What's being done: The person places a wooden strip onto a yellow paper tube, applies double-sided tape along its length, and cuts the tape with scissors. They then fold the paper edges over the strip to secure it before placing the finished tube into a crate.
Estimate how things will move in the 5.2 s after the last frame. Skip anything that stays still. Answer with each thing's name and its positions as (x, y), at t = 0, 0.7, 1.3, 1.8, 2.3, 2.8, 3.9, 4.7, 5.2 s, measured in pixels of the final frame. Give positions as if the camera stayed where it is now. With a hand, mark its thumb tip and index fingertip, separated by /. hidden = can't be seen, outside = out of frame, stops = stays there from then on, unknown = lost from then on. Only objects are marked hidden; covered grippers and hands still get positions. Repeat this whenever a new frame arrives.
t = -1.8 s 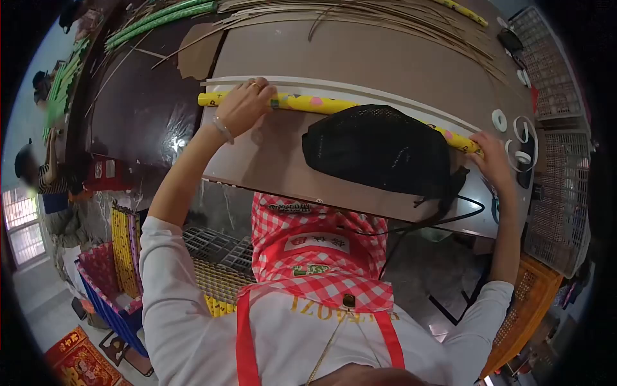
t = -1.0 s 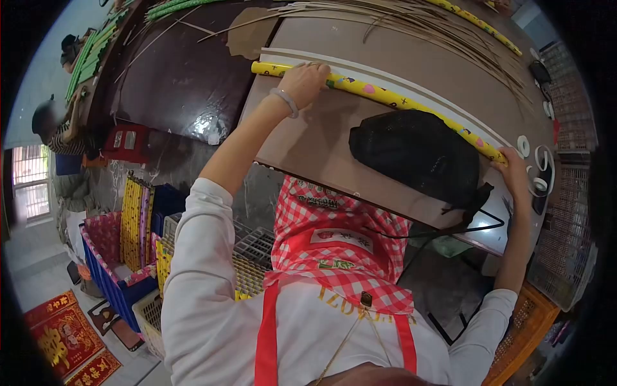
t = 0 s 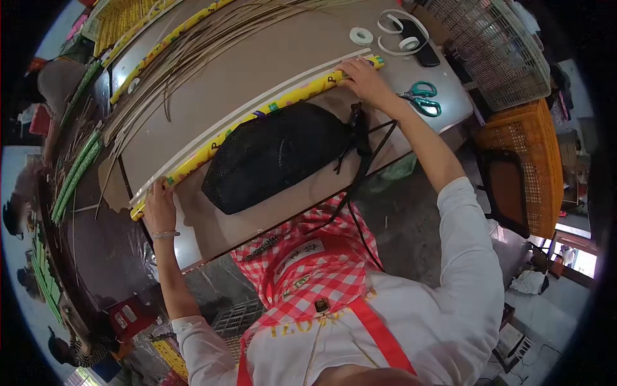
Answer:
yellow patterned paper tube: (253, 117) (248, 113) (215, 138) (214, 135) (211, 117) (216, 125) (230, 115) (237, 110) (237, 110)
left hand: (169, 187)/(161, 177) (170, 185)/(162, 173) (172, 182)/(159, 176) (179, 174)/(160, 168) (171, 146)/(165, 135) (173, 155)/(170, 145) stops
right hand: (341, 84)/(337, 68) (347, 79)/(342, 62) (346, 71)/(335, 60) (338, 73)/(328, 59) (333, 61)/(324, 50) (338, 71)/(332, 63) (298, 91)/(273, 83) (326, 76)/(312, 66) (328, 81)/(326, 73)

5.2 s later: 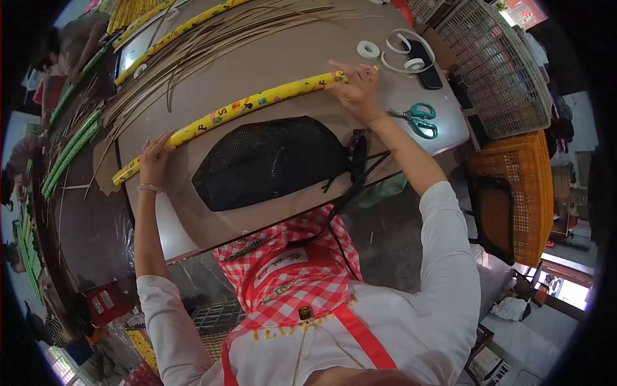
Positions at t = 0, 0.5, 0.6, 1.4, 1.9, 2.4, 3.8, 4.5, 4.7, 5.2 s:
yellow patterned paper tube: (239, 107) (242, 107) (243, 107) (220, 115) (219, 117) (217, 118) (207, 124) (200, 124) stops
right hand: (332, 90)/(332, 81) (362, 82)/(371, 61) (373, 80)/(385, 63) (358, 90)/(354, 74) (286, 103)/(268, 97) (287, 102)/(261, 88) (223, 128)/(193, 120) (204, 140)/(176, 140) (193, 143)/(167, 141) (210, 134)/(184, 117)

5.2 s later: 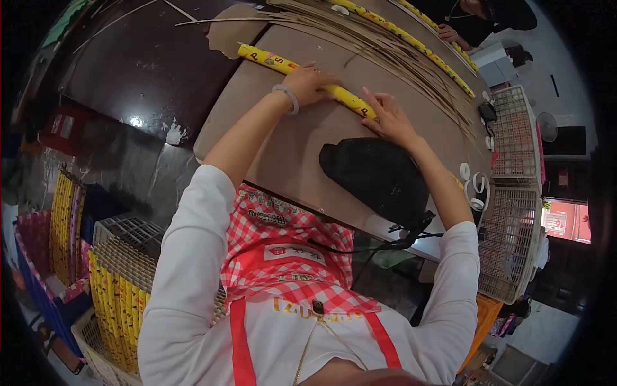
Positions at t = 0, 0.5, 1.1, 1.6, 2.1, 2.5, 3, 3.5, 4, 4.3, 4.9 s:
yellow patterned paper tube: (374, 115) (369, 113) (368, 112) (364, 114) (359, 114) (368, 116) (394, 79) stops
left hand: (328, 98)/(338, 84) (332, 97)/(330, 68) (236, 48)/(225, 51) (240, 51)/(224, 57) (231, 49)/(222, 54) (234, 45)/(228, 54) (282, 27)/(278, 20) (169, 288)/(164, 288) (147, 300)/(146, 303) (118, 287)/(115, 286) (150, 246)/(150, 236)
right hand: (364, 122)/(366, 91) (364, 122)/(361, 94) (365, 121)/(361, 93) (380, 132)/(381, 102) (455, 193)/(468, 181) (437, 172)/(442, 155) (450, 128)/(455, 121) (426, 191)/(439, 157) (382, 168)/(384, 140) (386, 170)/(388, 142) (311, 162)/(290, 129)

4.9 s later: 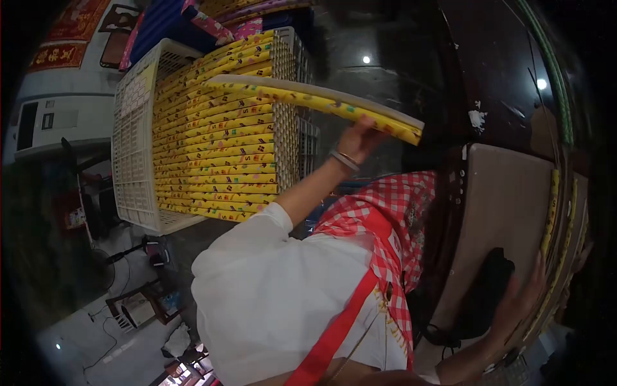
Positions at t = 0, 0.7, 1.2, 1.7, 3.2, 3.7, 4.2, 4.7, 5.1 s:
yellow patterned paper tube: (313, 101) (459, 153) (519, 279) (502, 277) (500, 272) stops
white double-sided tape roll: (445, 379) (445, 379) (445, 379) (445, 379) (457, 384) (486, 358) (493, 321) (498, 316) (497, 310)
left hand: (368, 118)/(371, 113) (500, 272)/(504, 263) (524, 265)/(533, 270) (520, 243)/(529, 256) (513, 236)/(523, 253) (516, 280)/(523, 287) (490, 330)/(504, 314) (491, 319)/(507, 305) (492, 305)/(502, 298)
right hand: (516, 272)/(534, 254) (494, 234)/(509, 227) (493, 329)/(500, 332) (477, 329)/(484, 329) (453, 385)/outside (484, 362)/(491, 361) (488, 325)/(502, 323) (483, 324)/(498, 325) unknown

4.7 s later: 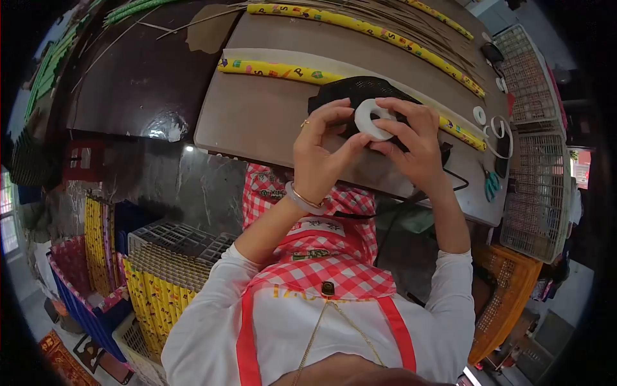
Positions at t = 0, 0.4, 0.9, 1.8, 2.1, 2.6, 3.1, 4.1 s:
white double-sided tape roll: (375, 119) (364, 121) (373, 130) (308, 51) (305, 56) stops
left hand: (366, 139)/(351, 110) (347, 137)/(337, 120) (334, 148)/(326, 133) (236, 48)/(232, 48) (235, 52)/(230, 53) (231, 55)/(225, 53) (232, 55)/(217, 51) (230, 56)/(217, 54)

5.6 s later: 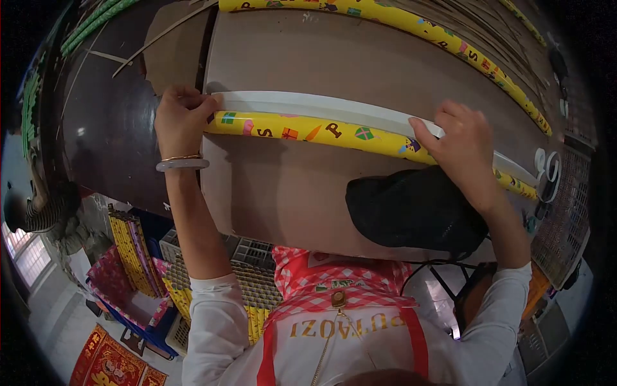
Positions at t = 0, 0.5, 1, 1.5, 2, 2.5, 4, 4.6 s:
white double-sided tape roll: (434, 130) (429, 128) (422, 125) (422, 122) (422, 122) (420, 123) (412, 123) (511, 172)
left hand: (216, 96)/(197, 94) (214, 95)/(196, 93) (215, 96)/(196, 94) (217, 100)/(180, 96) (218, 98)/(198, 93) (364, 111)/(363, 100) (396, 108)/(392, 97) (402, 115)/(393, 108)
right hand: (418, 123)/(439, 128) (416, 123)/(438, 126) (412, 121)/(435, 126) (410, 119)/(435, 122) (411, 120)/(434, 123) (413, 120)/(433, 124) (412, 123)/(427, 125) (500, 170)/(505, 165)

